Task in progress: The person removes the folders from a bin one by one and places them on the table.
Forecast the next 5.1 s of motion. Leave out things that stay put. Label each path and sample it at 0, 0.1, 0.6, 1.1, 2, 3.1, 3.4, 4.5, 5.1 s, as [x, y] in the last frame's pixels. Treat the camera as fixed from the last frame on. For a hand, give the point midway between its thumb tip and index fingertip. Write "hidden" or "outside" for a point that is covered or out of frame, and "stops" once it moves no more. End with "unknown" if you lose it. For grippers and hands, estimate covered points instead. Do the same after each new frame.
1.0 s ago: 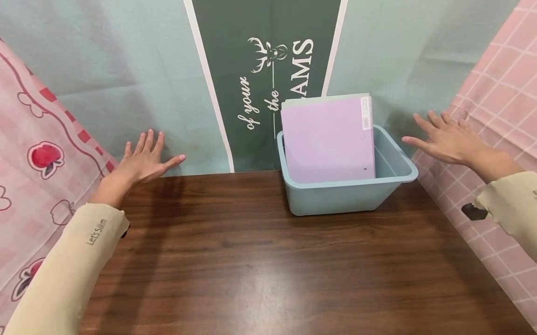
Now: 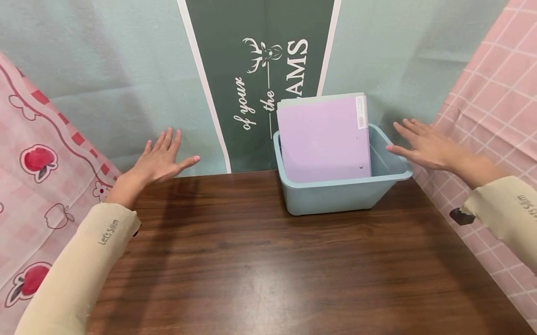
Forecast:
right hand: [402, 133] [401, 135] [391, 140] [385, 143] [384, 142] unknown

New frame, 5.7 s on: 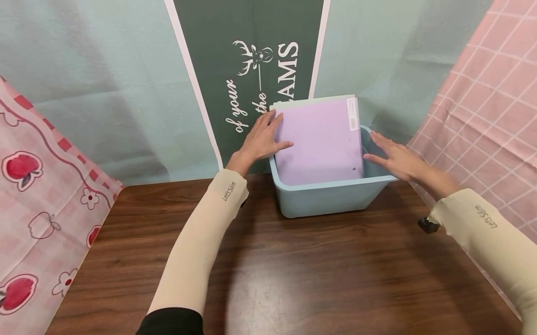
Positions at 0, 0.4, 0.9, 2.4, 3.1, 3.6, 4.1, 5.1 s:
left hand: [292, 127] [293, 126] [293, 126] [294, 119] [296, 120] [296, 121] [301, 128] [309, 133]

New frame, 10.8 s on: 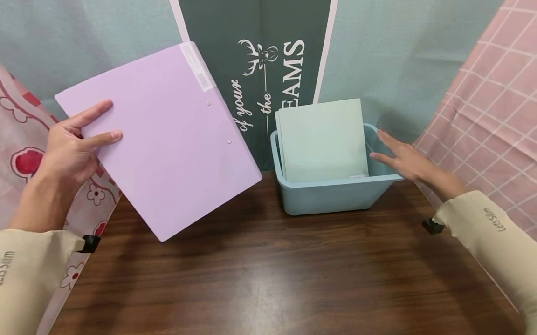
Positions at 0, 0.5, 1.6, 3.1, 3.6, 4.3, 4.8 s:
purple folder: hidden [145, 153] [193, 210] [165, 210] [154, 217] [159, 224] [159, 230]

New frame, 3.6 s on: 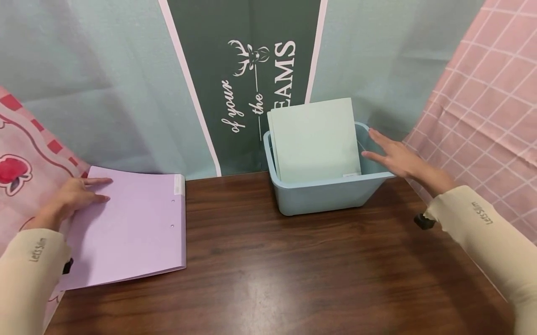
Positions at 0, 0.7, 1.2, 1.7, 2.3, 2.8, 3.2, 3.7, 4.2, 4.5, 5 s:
purple folder: [128, 226] [137, 233] [134, 241] [131, 247] stops

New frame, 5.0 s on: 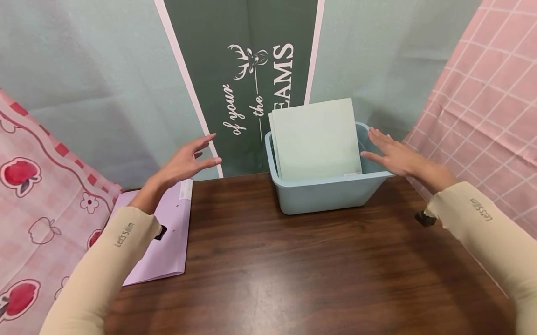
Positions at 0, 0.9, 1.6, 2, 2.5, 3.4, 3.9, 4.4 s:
left hand: [221, 148] [249, 138] [265, 132] [275, 130] [285, 127] [291, 127] [301, 128] [309, 129]

